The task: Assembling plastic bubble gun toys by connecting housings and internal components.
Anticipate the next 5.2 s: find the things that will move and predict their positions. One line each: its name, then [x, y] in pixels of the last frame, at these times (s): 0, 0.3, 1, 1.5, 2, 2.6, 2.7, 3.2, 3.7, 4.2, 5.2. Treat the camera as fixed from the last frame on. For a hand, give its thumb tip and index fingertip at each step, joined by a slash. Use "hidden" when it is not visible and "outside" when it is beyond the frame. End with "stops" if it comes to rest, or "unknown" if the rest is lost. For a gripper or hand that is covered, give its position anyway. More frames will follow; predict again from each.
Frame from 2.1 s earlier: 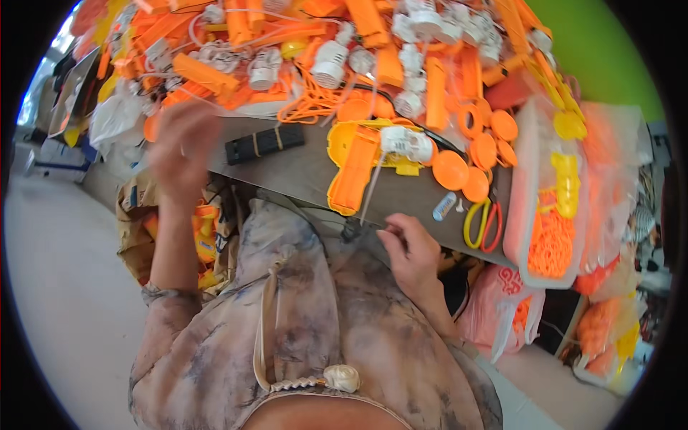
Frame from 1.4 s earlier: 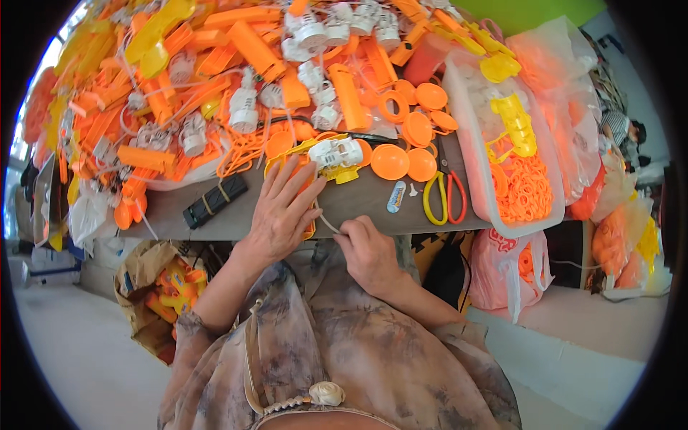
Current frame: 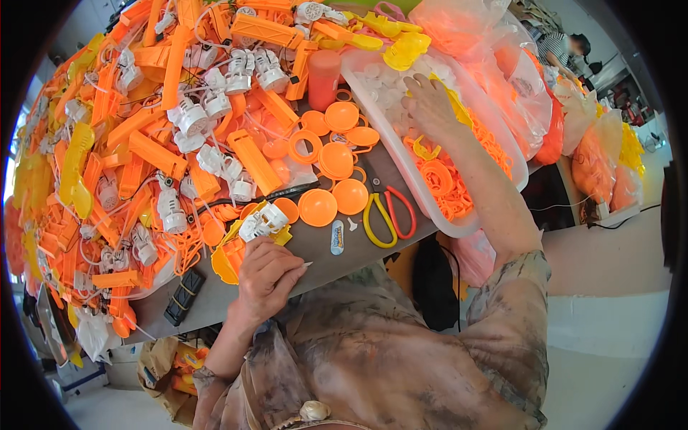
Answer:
small translucent round cap: hidden [407, 99] [316, 225] [290, 245] [289, 257] [281, 275] [280, 276] [288, 268] [289, 279] [299, 274] [279, 249]
yellow housing half with loop handle: [454, 105] [423, 113] [412, 117] stops
left hand: [303, 270]/[299, 267] [295, 266]/[289, 261] [285, 259]/[284, 255] [278, 260]/[275, 256] [278, 264]/[276, 259] [277, 272]/[278, 266] [276, 271]/[277, 266] [285, 278]/[279, 261] [298, 289]/[283, 267] [302, 279]/[295, 258] [280, 264]/[277, 238]
right hand: [414, 115]/[412, 109] [411, 110]/[410, 104] [333, 226]/[309, 197] [300, 255]/[286, 227] [299, 273]/[286, 240] [292, 286]/[279, 261] [291, 286]/[278, 262] [298, 280]/[286, 254] [305, 276]/[295, 269] [310, 267]/[310, 266] [290, 244]/[295, 245]

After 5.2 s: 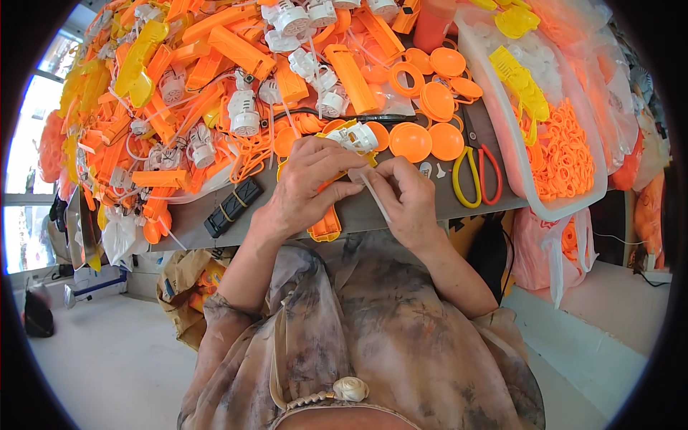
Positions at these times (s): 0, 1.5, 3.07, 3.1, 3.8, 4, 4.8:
yellow gun housing half with orange battery box, white motor and tube: [331, 150] [324, 164] [317, 190] [316, 188] [317, 186] [316, 187] [325, 169]
left hand: [356, 191]/[363, 160] [351, 180]/[363, 164] [322, 202]/[313, 174] [321, 202]/[312, 174] [323, 197]/[313, 167] [322, 196]/[314, 167] [326, 199]/[313, 161]
right hand: [372, 172]/[377, 175] [373, 191]/[362, 167] [328, 172]/[330, 163] [326, 171]/[327, 162] [327, 174]/[333, 160] [331, 170]/[334, 158] [439, 59]/[440, 53]

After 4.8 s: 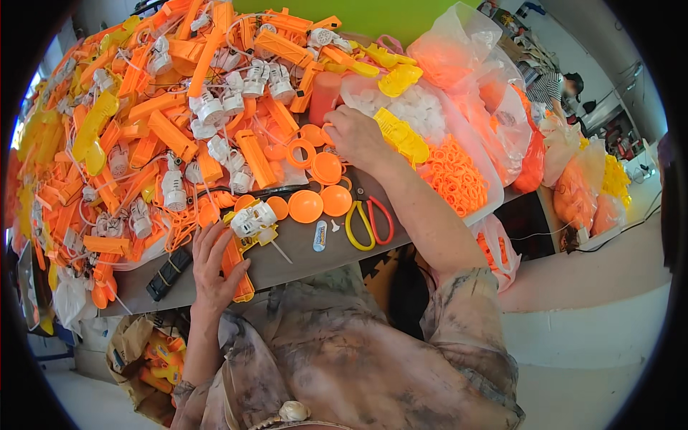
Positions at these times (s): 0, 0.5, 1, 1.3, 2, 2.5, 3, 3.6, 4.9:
left hand: [245, 263]/[231, 231] [243, 263]/[219, 231] [240, 261]/[216, 230] [239, 260]/[214, 230] [226, 267]/[201, 241] [64, 247]/[49, 237] [49, 149]/[50, 144] [72, 151]/[68, 151] unknown
right hand: [326, 132]/[327, 127] [276, 229]/[253, 222] [328, 429]/outside [278, 427]/outside [245, 391]/[190, 384] [306, 259]/[279, 243] [421, 145]/[420, 137] [435, 159]/[435, 154] [420, 153]/[418, 147]

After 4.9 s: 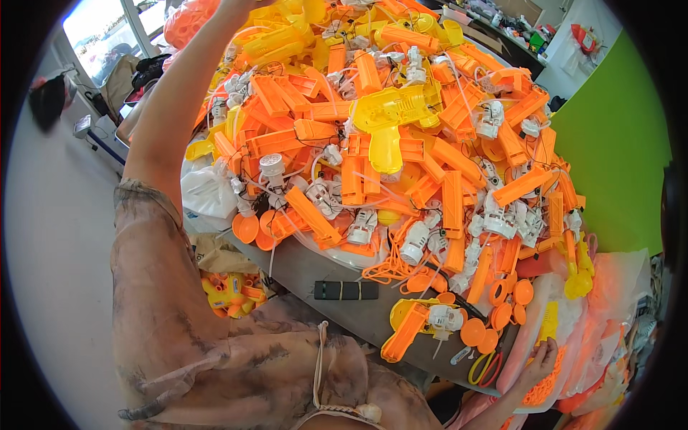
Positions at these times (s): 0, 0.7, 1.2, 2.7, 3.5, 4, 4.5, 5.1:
yellow gun housing half with orange battery box, white motor and tube: [421, 319] [421, 319] [421, 319] [421, 319] [421, 319] [421, 319] [404, 334] [400, 330]
yellow vented gun housing cover half: hidden hidden hidden outside [487, 343] [417, 367] [431, 313] [429, 310]
yellow gun shell piece: [288, 13] [364, 58] [364, 58] [364, 58] [364, 58] [364, 58] [364, 58] hidden
left hand: outside [338, 3]/[328, 9] [309, 76]/[311, 65] outside [432, 401]/[458, 402] [392, 379]/[424, 347] [412, 330]/[425, 294] [413, 328]/[427, 294]
right hand: [545, 344]/[547, 338] [545, 346]/[546, 340] [542, 350]/[543, 345] [546, 345]/[548, 339] [510, 368]/[505, 335] [456, 363]/[438, 350] [454, 336]/[458, 323] [451, 336]/[454, 323]

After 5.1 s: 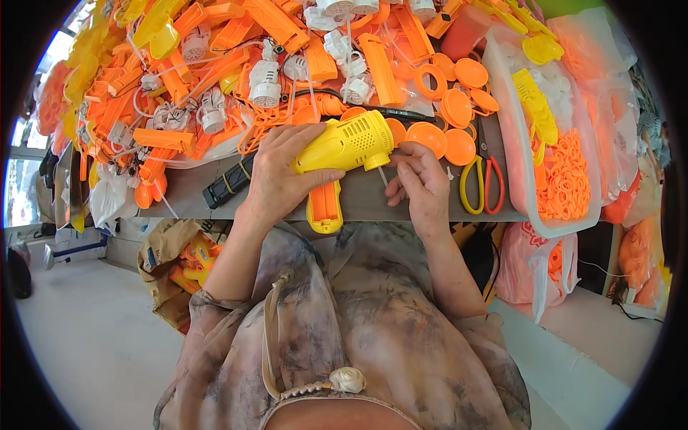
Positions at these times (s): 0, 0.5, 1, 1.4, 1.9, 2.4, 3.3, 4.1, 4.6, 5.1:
yellow gun housing half with orange battery box, white motor and tube: [325, 188] [324, 186] [325, 185] [328, 187] [350, 186] [351, 199] [361, 220] [364, 150] [363, 143] [273, 148]
yellow vented gun housing cover half: [344, 145] [343, 146] [344, 148] [347, 152] [320, 203] [333, 235] [377, 185] [359, 186] [329, 142] [239, 151]
left hand: [335, 176]/[321, 127] [335, 177]/[322, 128] [335, 181]/[325, 130] [334, 184]/[322, 133] [320, 239]/[335, 158] [334, 238]/[336, 170] [355, 231]/[334, 141] [238, 120]/[318, 112] [356, 186]/[359, 69] [226, 172]/[269, 99]
right hand: [401, 164]/[399, 147] [397, 167]/[396, 148] [375, 162]/[389, 135] [374, 165]/[389, 136] [381, 232]/[401, 154] [384, 302]/[422, 135] [372, 249]/[433, 163] [366, 220]/[440, 137] [345, 174]/[353, 59] [395, 185]/[380, 128]

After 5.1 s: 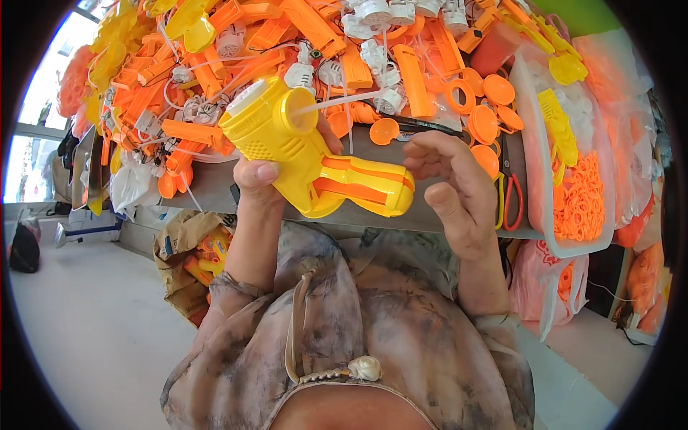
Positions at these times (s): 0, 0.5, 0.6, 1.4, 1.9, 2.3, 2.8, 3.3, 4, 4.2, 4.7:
yellow gun housing half with orange battery box, white motor and tube: [312, 150] [361, 189] [372, 203] [363, 208] [378, 197] [375, 212] [372, 218] [370, 179] [364, 172] stops
yellow vented gun housing cover half: [277, 150] [335, 173] [358, 183] [371, 190] [385, 181] [370, 181] [362, 182] [239, 138] [256, 149] [256, 146] [253, 139]
left hand: [264, 170]/[309, 102] [339, 189]/[373, 133] [362, 209]/[395, 153] [370, 206]/[399, 160] [370, 208]/[400, 172] [368, 207]/[391, 194] [346, 214]/[359, 209] [220, 168]/[209, 149] [245, 200]/[242, 178] [246, 197]/[240, 178] [263, 191]/[253, 171]
right hand: [428, 198]/[414, 140] [439, 182]/[424, 120] [420, 192]/[409, 111] [392, 225]/[403, 160] [388, 218]/[403, 158] [393, 218]/[401, 177] [394, 225]/[407, 188] [403, 209]/[421, 151] [412, 203]/[427, 151] [443, 194]/[455, 163] [443, 217]/[451, 195]

